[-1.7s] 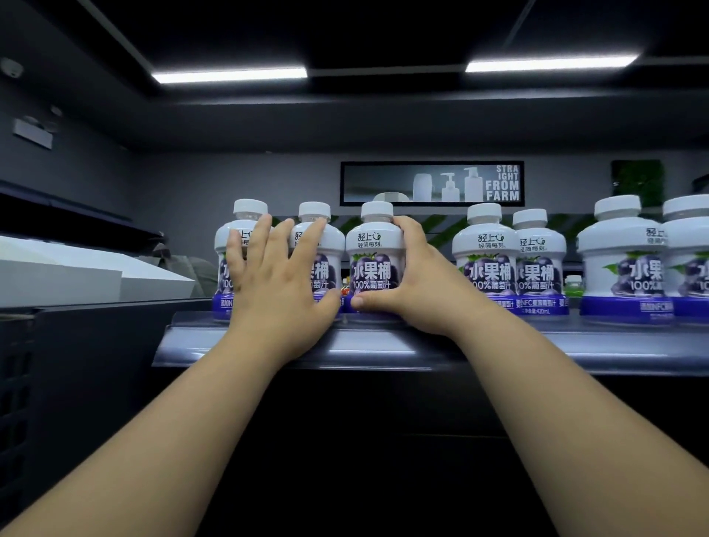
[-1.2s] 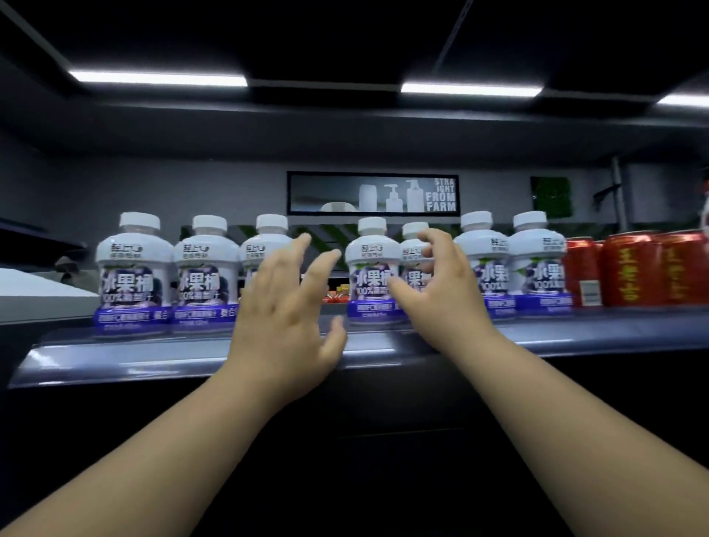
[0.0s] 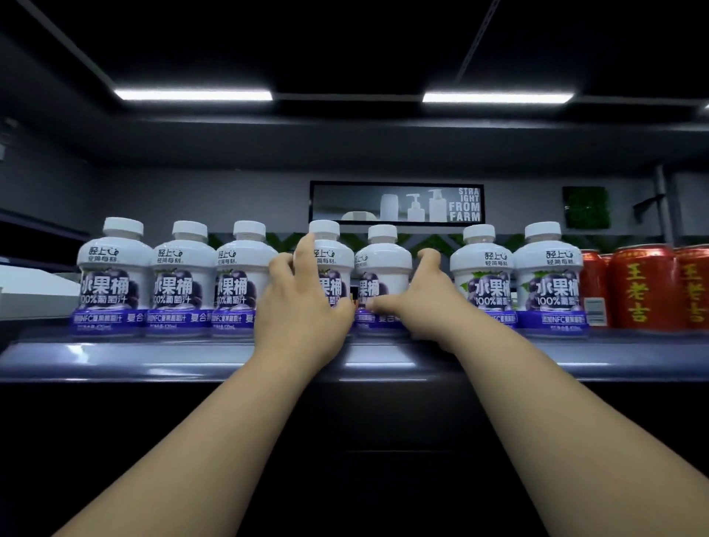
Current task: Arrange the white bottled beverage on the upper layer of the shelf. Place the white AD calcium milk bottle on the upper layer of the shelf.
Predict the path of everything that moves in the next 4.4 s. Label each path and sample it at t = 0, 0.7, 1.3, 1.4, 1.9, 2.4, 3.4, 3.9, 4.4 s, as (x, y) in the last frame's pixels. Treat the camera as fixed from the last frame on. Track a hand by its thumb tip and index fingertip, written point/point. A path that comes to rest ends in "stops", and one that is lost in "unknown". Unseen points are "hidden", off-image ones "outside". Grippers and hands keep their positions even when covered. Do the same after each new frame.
white grape juice bottle: (325, 276) (310, 277) (305, 278) (305, 277) (310, 279) (310, 279) (310, 279) (310, 279) hidden
white grape juice bottle: (483, 277) (483, 277) (483, 277) (483, 277) (483, 277) (483, 278) (447, 279) (477, 277) (569, 281)
white grape juice bottle: (548, 278) (548, 278) (548, 278) (548, 278) (548, 278) (535, 276) (482, 277) (474, 279) (460, 279)
left hand: (347, 294)/(307, 231) (326, 298)/(298, 240) (313, 309)/(299, 248) (322, 310)/(304, 250) (462, 320)/(440, 255) (519, 302)/(479, 236) (458, 298)/(433, 237) (503, 306)/(475, 247) outside
right hand: (365, 302)/(415, 260) (363, 312)/(406, 232) (349, 313)/(395, 233) (351, 312)/(398, 232) (523, 305)/(553, 245) (540, 296)/(578, 241) (492, 293)/(524, 243) (505, 289)/(525, 240) outside

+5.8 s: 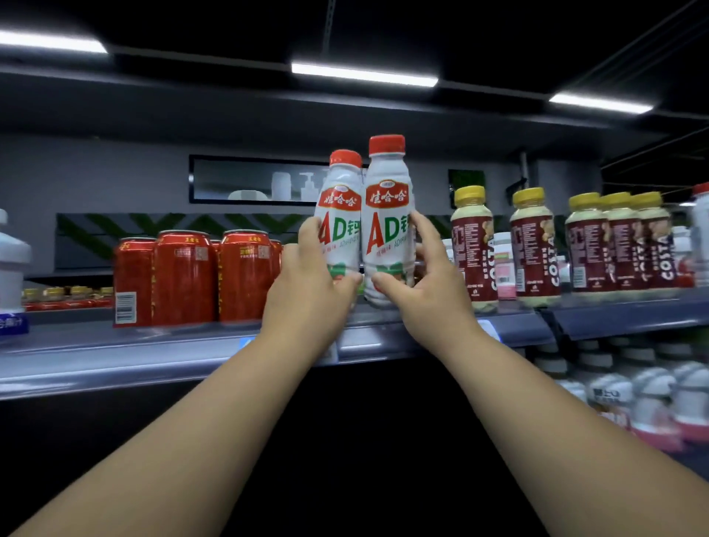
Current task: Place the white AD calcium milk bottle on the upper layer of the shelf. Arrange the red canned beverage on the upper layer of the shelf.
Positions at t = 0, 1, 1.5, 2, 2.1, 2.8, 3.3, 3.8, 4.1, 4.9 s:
white AD calcium milk bottle: (340, 227) outside outside (702, 226) (701, 230) (695, 239) (695, 237) (699, 237) (699, 237) hidden
white AD calcium milk bottle: (388, 221) outside outside outside outside outside outside outside outside hidden
left hand: (359, 270)/(318, 212) outside outside outside/(690, 229) outside/(693, 241) outside/(690, 250) outside/(681, 246) outside/(705, 225) outside/(705, 252) (408, 343)/(385, 322)
right hand: (370, 272)/(405, 210) outside outside outside outside outside outside outside outside (484, 320)/(451, 277)

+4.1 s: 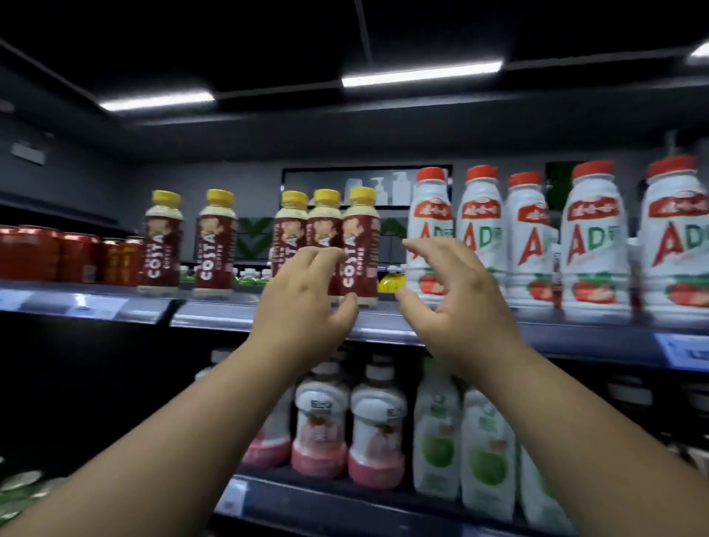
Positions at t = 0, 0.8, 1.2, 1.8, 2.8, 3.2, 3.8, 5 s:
red herbal tea can: hidden (9, 251) (9, 251) (9, 251) (2, 252) (7, 253) outside outside
left hand: (350, 292)/(339, 254) outside/(6, 283) outside outside outside outside outside outside
right hand: (399, 289)/(399, 245) (34, 287)/(57, 258) outside/(18, 254) outside/(3, 225) outside outside/(5, 219) outside/(1, 218) (40, 250)/(39, 214)

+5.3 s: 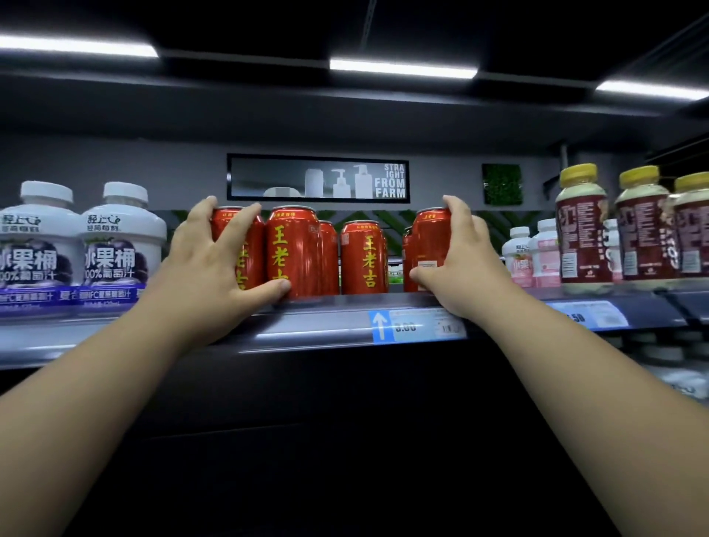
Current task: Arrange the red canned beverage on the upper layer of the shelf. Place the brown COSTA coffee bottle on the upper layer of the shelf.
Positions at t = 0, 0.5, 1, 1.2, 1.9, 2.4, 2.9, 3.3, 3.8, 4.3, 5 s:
red herbal tea can: (436, 250) (423, 246) (371, 251) (358, 250) (351, 252) stops
red herbal tea can: (363, 258) (363, 258) (363, 258) (363, 258) (363, 258) (376, 258) (403, 250) (402, 251) (409, 252) (409, 251) (396, 251)
left hand: (287, 283)/(254, 201) (338, 273)/(296, 200) (325, 274)/(288, 198) (321, 275)/(285, 198) (374, 279)/(343, 197) (381, 268)/(349, 195) (370, 263)/(329, 190) (297, 261)/(213, 194) (305, 280)/(225, 192) (310, 276)/(236, 192) (570, 278)/(556, 214)
right hand: (413, 266)/(447, 191) (399, 271)/(416, 199) (351, 256)/(374, 211) (337, 265)/(363, 209) (379, 268)/(385, 223) (369, 260)/(378, 227) (385, 276)/(410, 202) (385, 275)/(417, 196) (393, 274)/(425, 196) (389, 271)/(427, 194) (647, 268)/(649, 231)

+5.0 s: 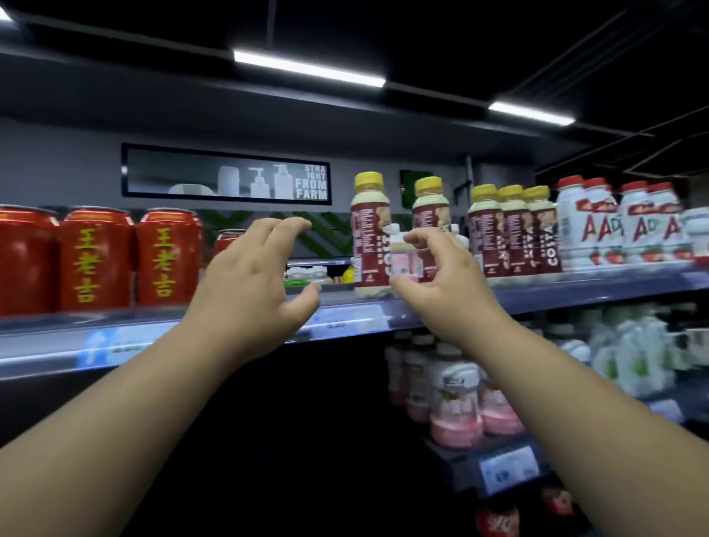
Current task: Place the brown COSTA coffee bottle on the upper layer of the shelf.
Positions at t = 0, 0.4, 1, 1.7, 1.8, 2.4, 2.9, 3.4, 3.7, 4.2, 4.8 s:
brown COSTA coffee bottle: (371, 235) (372, 235) (370, 237) (356, 236) (353, 235) stops
brown COSTA coffee bottle: (432, 230) (428, 235) (404, 236) (394, 235) stops
brown COSTA coffee bottle: (487, 234) (487, 234) (487, 234) (487, 234) (487, 234) (487, 234) (487, 234) (491, 236) (482, 237) (453, 236) (436, 234)
brown COSTA coffee bottle: (515, 233) (515, 233) (515, 233) (515, 233) (515, 233) (515, 233) (515, 233) (515, 233) (515, 236) (483, 238) (492, 238)
brown COSTA coffee bottle: (543, 233) (543, 233) (543, 233) (543, 233) (543, 233) (543, 233) (543, 233) (546, 235) (539, 235) (502, 234) (525, 235)
left hand: (319, 284)/(308, 220) (407, 263)/(356, 205) (398, 268)/(362, 217) (383, 268)/(344, 219) (381, 268)/(341, 218) (369, 264)/(331, 222) (456, 267)/(439, 221) (521, 265)/(494, 215) (504, 265)/(486, 213) (454, 259)/(449, 199) (463, 265)/(440, 204)
right hand: (398, 273)/(404, 237) (431, 266)/(447, 222) (404, 273)/(418, 221) (399, 273)/(409, 231) (400, 269)/(407, 230) (394, 275)/(398, 222) (475, 275)/(469, 242) (545, 260)/(554, 218) (537, 260)/(552, 212) (498, 263)/(513, 212) (510, 257)/(528, 204)

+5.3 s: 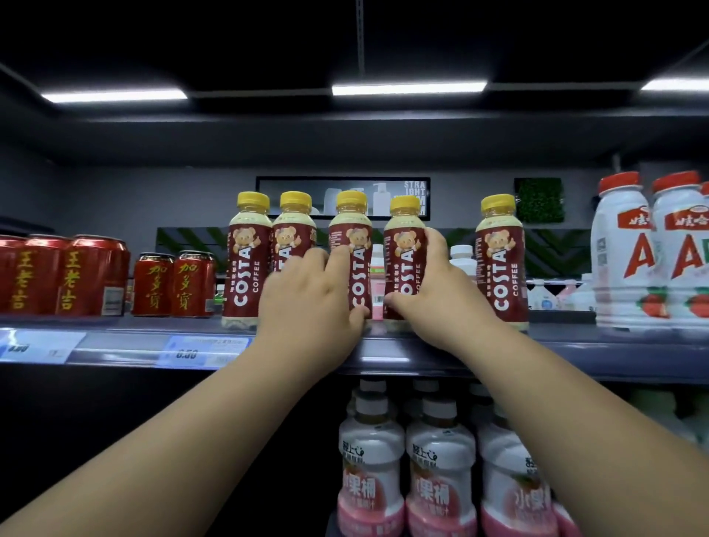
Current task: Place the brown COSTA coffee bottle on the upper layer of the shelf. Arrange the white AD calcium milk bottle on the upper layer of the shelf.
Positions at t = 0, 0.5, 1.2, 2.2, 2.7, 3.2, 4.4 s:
white AD calcium milk bottle: (626, 251) (626, 251) (626, 251) (626, 251) (626, 251) (626, 251) (584, 252)
white AD calcium milk bottle: (682, 251) (682, 251) (682, 251) (682, 251) (682, 251) (682, 251) (638, 253)
brown COSTA coffee bottle: (350, 260) (335, 261) stops
brown COSTA coffee bottle: (405, 264) (383, 261) (382, 261) (382, 261) (382, 261) hidden hidden
brown COSTA coffee bottle: (501, 262) (501, 262) (500, 265) (428, 261) stops
left hand: (368, 302)/(342, 240) (349, 302)/(309, 250) (401, 303)/(382, 231) (401, 308)/(385, 239) (552, 346)/(532, 280) outside (628, 303)/(610, 220)
right hand: (389, 292)/(424, 226) (360, 293)/(402, 225) (483, 301)/(521, 236) (406, 306)/(448, 229) (581, 334)/(604, 273) outside (652, 303)/(668, 282)

